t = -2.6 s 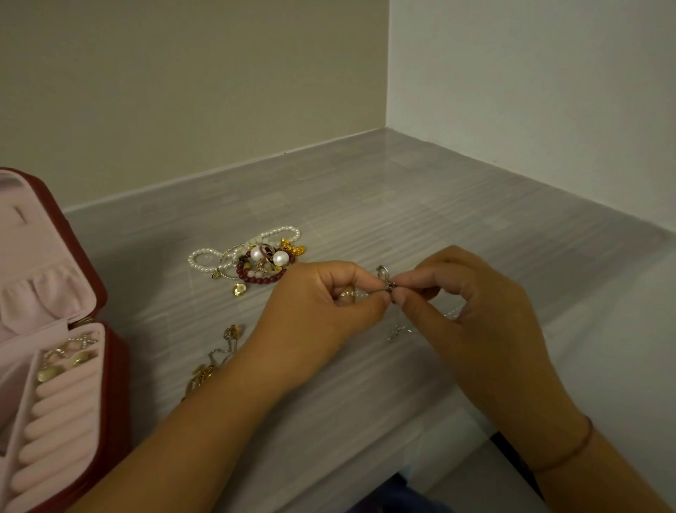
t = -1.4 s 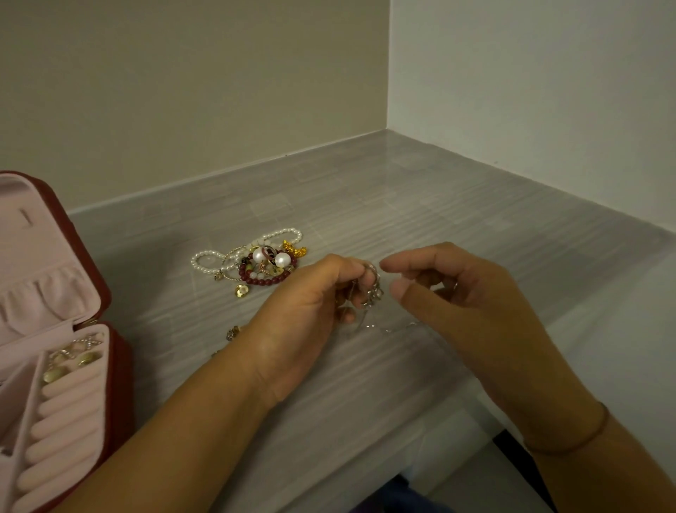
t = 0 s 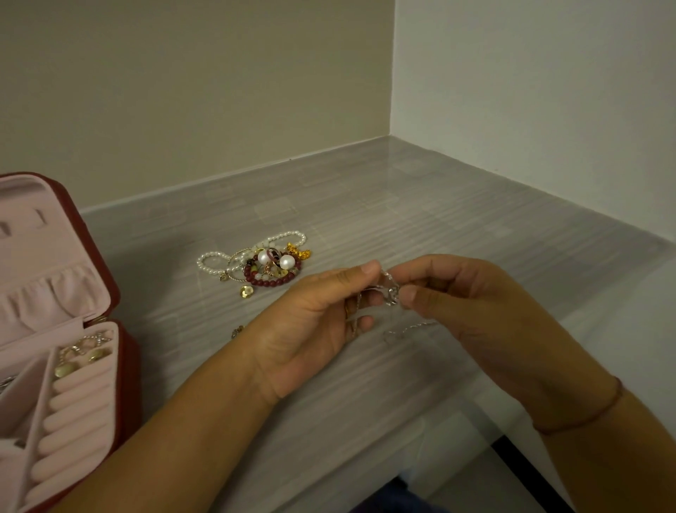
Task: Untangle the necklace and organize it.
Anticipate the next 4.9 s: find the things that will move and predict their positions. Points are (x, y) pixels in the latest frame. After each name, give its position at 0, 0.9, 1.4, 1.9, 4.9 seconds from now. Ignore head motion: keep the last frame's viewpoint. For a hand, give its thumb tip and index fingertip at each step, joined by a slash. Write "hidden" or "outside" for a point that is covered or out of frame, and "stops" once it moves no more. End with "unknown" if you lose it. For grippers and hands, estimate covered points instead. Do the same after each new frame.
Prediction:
silver necklace with large pendant: (391, 294) (388, 299) (389, 274) (388, 266) hidden
silver necklace with small pendant: (367, 293) (368, 282) (360, 268) (361, 252) hidden
left hand: (394, 267)/(392, 282) (369, 277)/(347, 253) (349, 263)/(349, 256) (348, 247)/(340, 243) unknown
right hand: (396, 294)/(378, 281) (398, 284)/(395, 291) (433, 259)/(425, 267) (434, 250)/(430, 255) unknown

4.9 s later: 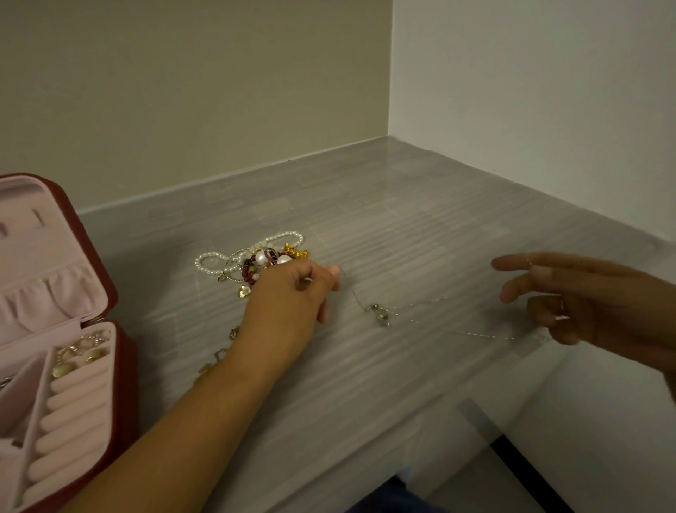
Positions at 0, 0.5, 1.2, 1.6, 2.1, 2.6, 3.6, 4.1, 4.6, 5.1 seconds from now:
silver necklace with large pendant: hidden (403, 310) (383, 310) (385, 305) (410, 277) (456, 249) (572, 275) (505, 240) (458, 254) (483, 244)
silver necklace with small pendant: hidden (343, 320) (359, 326) (354, 328) (354, 328) (370, 329) (321, 281) (327, 296) (329, 322) (329, 322)

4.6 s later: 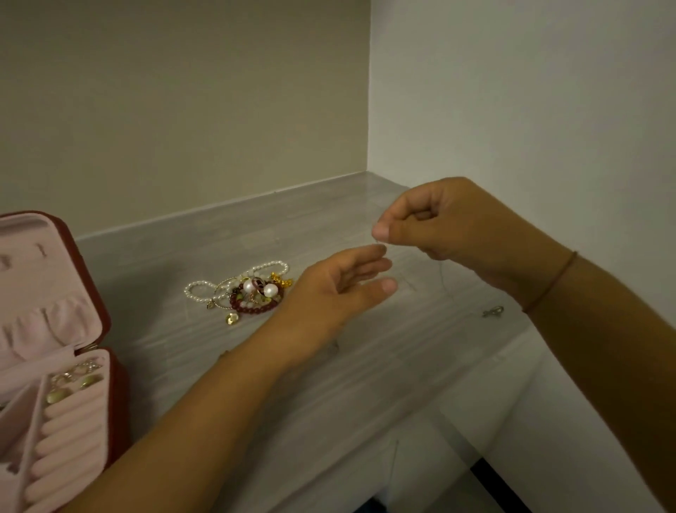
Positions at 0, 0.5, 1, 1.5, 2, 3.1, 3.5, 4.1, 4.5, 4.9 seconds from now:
silver necklace with large pendant: (417, 286) (432, 277) (424, 250) (396, 204) (373, 234) (394, 263) stops
silver necklace with small pendant: (335, 345) (335, 345) (335, 345) (335, 345) (335, 345) (335, 345) (335, 345) (335, 345) (330, 347) (327, 333)
left hand: (397, 289)/(391, 253) (424, 229)/(425, 220) (436, 154)/(432, 160) (369, 94)/(373, 110) (319, 151)/(321, 157) (361, 219)/(353, 226) (357, 210)/(350, 221) (330, 313)/(333, 302) (328, 332)/(329, 334) (328, 310)/(329, 310)
right hand: (374, 225)/(374, 227) (398, 169)/(407, 187) (409, 121)/(415, 140) (411, 243)/(390, 246) (411, 288)/(407, 284) (430, 286)/(432, 289) (425, 284)/(437, 278) (344, 339)/(350, 322) (337, 317)/(332, 319) (350, 292)/(339, 300)

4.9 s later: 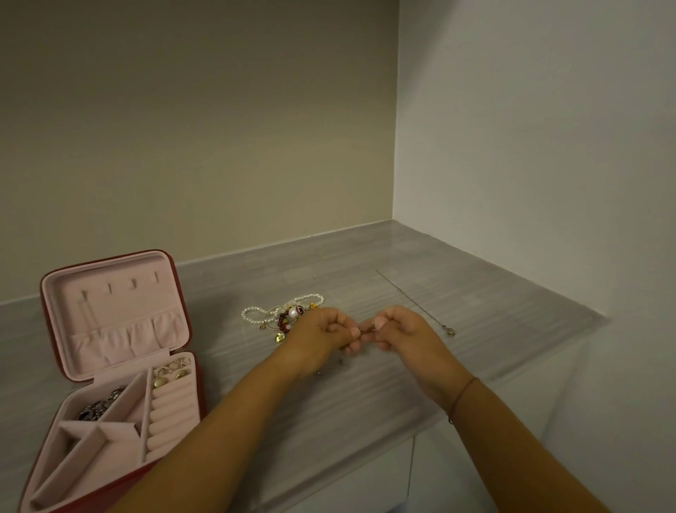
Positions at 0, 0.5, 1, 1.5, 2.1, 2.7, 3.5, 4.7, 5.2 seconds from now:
silver necklace with small pendant: (359, 338) (357, 318) (372, 294) (379, 274) (387, 279) (406, 300) (403, 302) (365, 284) (365, 284)
tangled gold and silver chains: (272, 386) (272, 386) (272, 386) (272, 386) (272, 386) hidden hidden (269, 388) (318, 359)
left hand: (357, 333)/(358, 332) (351, 288)/(355, 304) (337, 224)/(343, 234) (355, 193)/(360, 200) (349, 230)/(348, 235) (376, 268)/(372, 272) (367, 267)/(367, 264) (291, 366)/(281, 367) (339, 295)/(340, 297)
right hand: (375, 319)/(366, 324) (380, 292)/(370, 300) (374, 330)/(370, 335) (389, 309)/(380, 320) (416, 326)/(419, 332) (429, 317)/(437, 324) (430, 318)/(431, 313) (286, 364)/(288, 356) (333, 332)/(323, 327)

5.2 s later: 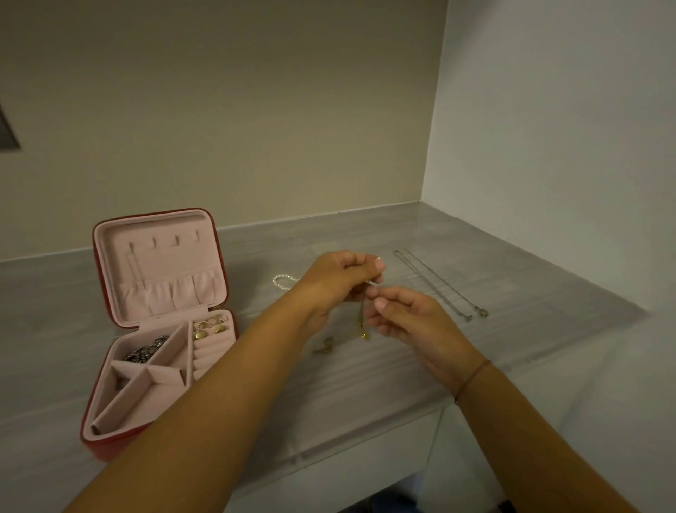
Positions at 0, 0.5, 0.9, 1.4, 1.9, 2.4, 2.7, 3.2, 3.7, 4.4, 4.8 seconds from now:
tangled gold and silver chains: (360, 324) (379, 323) (385, 323) (380, 297) (396, 308) (391, 308) (393, 306) (379, 289) (388, 279) (400, 278) (378, 306)
left hand: (382, 264)/(383, 266) (385, 244)/(388, 250) (345, 263)/(357, 270) (362, 257)/(363, 284) (390, 278)/(383, 277) (387, 299)/(399, 295) (401, 290)/(387, 305) (380, 281)/(377, 288) (350, 257)/(347, 268) (356, 263)/(332, 242) (351, 255)/(324, 224)
right hand: (373, 301)/(363, 295) (375, 307)/(370, 304) (389, 307)/(384, 299) (411, 262)/(411, 280) (415, 270)/(411, 283) (423, 274)/(415, 284) (426, 273)/(415, 284) (438, 269)/(431, 274) (465, 277)/(462, 284) (485, 276)/(476, 296) (470, 280)/(466, 287)

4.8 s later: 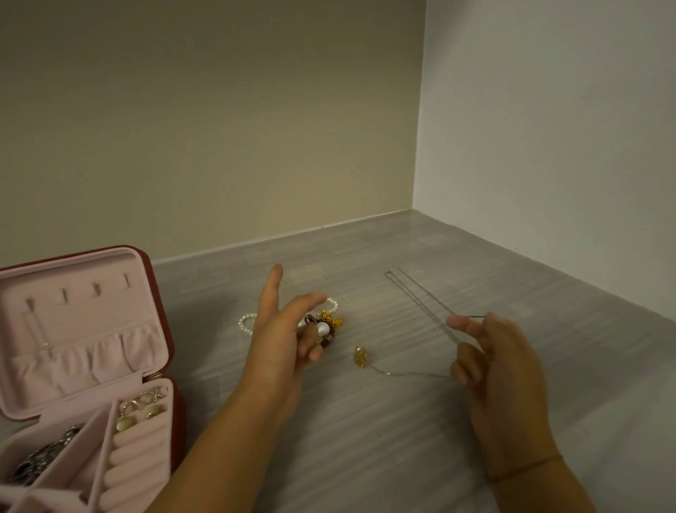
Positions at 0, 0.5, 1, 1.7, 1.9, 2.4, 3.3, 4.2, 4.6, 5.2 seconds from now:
tangled gold and silver chains: (365, 361) (388, 397) (377, 393) (394, 376) (386, 370) (397, 348) (365, 346) (358, 341) (367, 340) (373, 331)
left hand: (324, 296)/(288, 254) (320, 286)/(340, 274) (336, 352)/(336, 363) (391, 371)/(392, 368) (385, 351)/(391, 365) (377, 331)/(376, 354) (348, 296)/(351, 310) (342, 288)/(335, 310) (348, 292)/(352, 312) (345, 291)/(342, 312)
right hand: (483, 318)/(479, 330) (469, 353)/(473, 365) (377, 386)/(373, 372) (393, 362)/(386, 367) (402, 341)/(383, 362) (429, 325)/(422, 355) (377, 371)/(384, 402) (377, 340)/(360, 345) (387, 329)/(355, 333) (396, 331)/(380, 346)

